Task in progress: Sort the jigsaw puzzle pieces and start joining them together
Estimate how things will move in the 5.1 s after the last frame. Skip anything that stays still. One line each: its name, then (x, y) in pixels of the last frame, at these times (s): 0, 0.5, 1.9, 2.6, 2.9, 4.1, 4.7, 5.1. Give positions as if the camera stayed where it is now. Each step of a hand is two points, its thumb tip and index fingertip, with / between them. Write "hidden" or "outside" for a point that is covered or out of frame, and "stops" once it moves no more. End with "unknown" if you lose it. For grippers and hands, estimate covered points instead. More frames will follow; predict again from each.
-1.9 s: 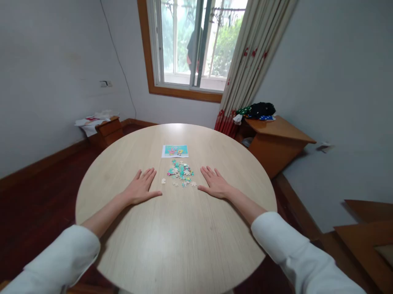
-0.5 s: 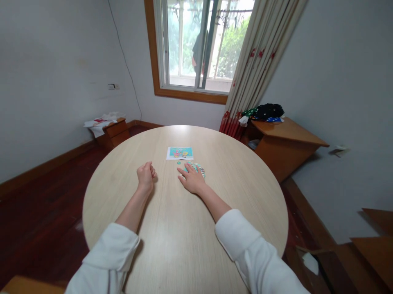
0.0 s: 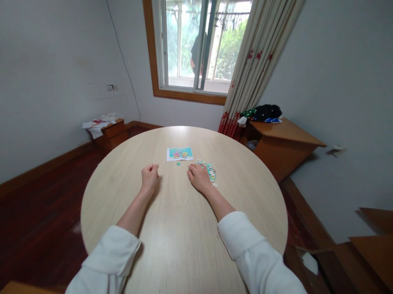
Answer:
green jigsaw piece: (179, 163) (166, 170) hidden hidden (166, 168) stops
teal jigsaw piece: hidden hidden hidden (183, 177) (182, 176) (173, 174) (172, 176) (171, 177)
left hand: (157, 165)/(154, 174) (161, 172)/(165, 170) (175, 176)/(177, 173) (170, 174)/(175, 172) (181, 184)/(184, 180) (172, 175)/(174, 173) (170, 175)/(172, 175) (159, 168)/(162, 169)
right hand: (188, 171)/(186, 168) (172, 176)/(169, 170) (186, 179)/(181, 173) (192, 177)/(187, 171) (196, 174)/(193, 169) (192, 175)/(190, 171) (190, 174)/(185, 171) (194, 176)/(188, 174)

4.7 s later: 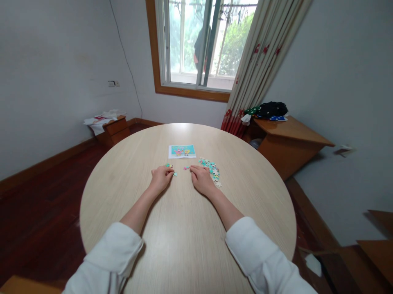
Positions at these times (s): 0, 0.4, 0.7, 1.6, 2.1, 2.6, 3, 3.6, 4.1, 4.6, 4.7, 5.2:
turquoise jigsaw piece: hidden hidden hidden hidden (181, 177) (180, 178) (182, 178) (187, 175) stops
left hand: (172, 172)/(174, 173) (161, 165)/(163, 166) (166, 168)/(170, 168) (177, 174)/(178, 175) (180, 173)/(183, 177) (172, 169)/(174, 168) (168, 170)/(168, 172) (166, 171)/(166, 173) (166, 171)/(166, 174) (165, 168)/(165, 171) stops
right hand: (193, 172)/(188, 169) (196, 174)/(191, 172) (192, 175)/(185, 171) (184, 178)/(180, 175) (181, 176)/(183, 178) (183, 178)/(181, 176) (180, 183)/(180, 182) (188, 175)/(185, 172) (189, 174)/(188, 172) (208, 169)/(203, 166) (208, 170)/(203, 167) (199, 170)/(197, 172)

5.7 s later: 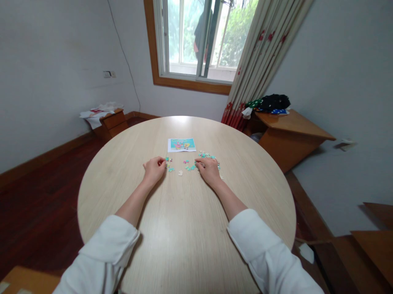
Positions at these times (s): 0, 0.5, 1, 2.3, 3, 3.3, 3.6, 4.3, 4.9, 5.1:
pile of jigsaw pieces: (209, 161) (209, 161) (209, 161) (209, 160) (210, 161) (205, 162) (203, 162) stops
right hand: (197, 163)/(193, 162) (200, 163)/(195, 159) (202, 163)/(199, 162) (199, 162)/(198, 160) (196, 164)/(193, 162) (204, 163)/(200, 163) (204, 163)/(200, 160) (201, 164)/(196, 163) (205, 162)/(200, 160) (207, 162)/(203, 162)

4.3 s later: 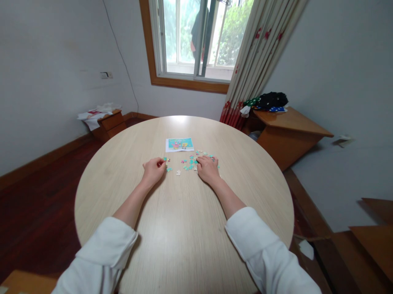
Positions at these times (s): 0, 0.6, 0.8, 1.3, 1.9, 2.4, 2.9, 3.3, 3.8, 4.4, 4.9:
left hand: (164, 163)/(166, 165) (164, 163)/(166, 165) (164, 163)/(165, 166) (164, 163)/(165, 166) (164, 163)/(165, 166) (164, 163)/(166, 166) (164, 163)/(166, 166) (178, 173)/(177, 169) (178, 175)/(179, 175) (175, 169)/(175, 173) (174, 171)/(175, 174)

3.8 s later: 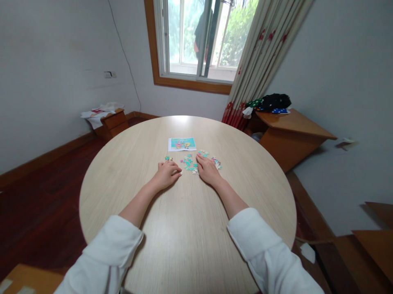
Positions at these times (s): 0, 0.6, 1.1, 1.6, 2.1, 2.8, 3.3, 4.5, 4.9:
left hand: (180, 174)/(181, 174) (177, 169)/(178, 172) (176, 170)/(177, 174) (175, 170)/(177, 173) stops
right hand: (199, 164)/(193, 157) (200, 163)/(195, 158) (197, 166)/(191, 164) (198, 166)/(192, 162) (200, 164)/(193, 159) (199, 165)/(192, 161) (197, 164)/(191, 163) (200, 160)/(197, 160) (216, 164)/(215, 163)

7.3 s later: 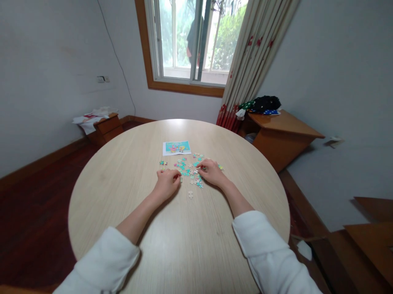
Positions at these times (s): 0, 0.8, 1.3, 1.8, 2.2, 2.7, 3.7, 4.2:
left hand: (178, 178)/(181, 179) (176, 179)/(178, 181) (178, 178)/(179, 180) (177, 178)/(179, 180) (186, 186)/(190, 180) (181, 179)/(181, 182) stops
right hand: (199, 170)/(196, 170) (198, 169)/(197, 171) (201, 167)/(199, 168) (194, 171)/(193, 170) (193, 172)/(193, 175) (197, 176)/(192, 175) (191, 172)/(190, 170) (190, 171)/(186, 170)

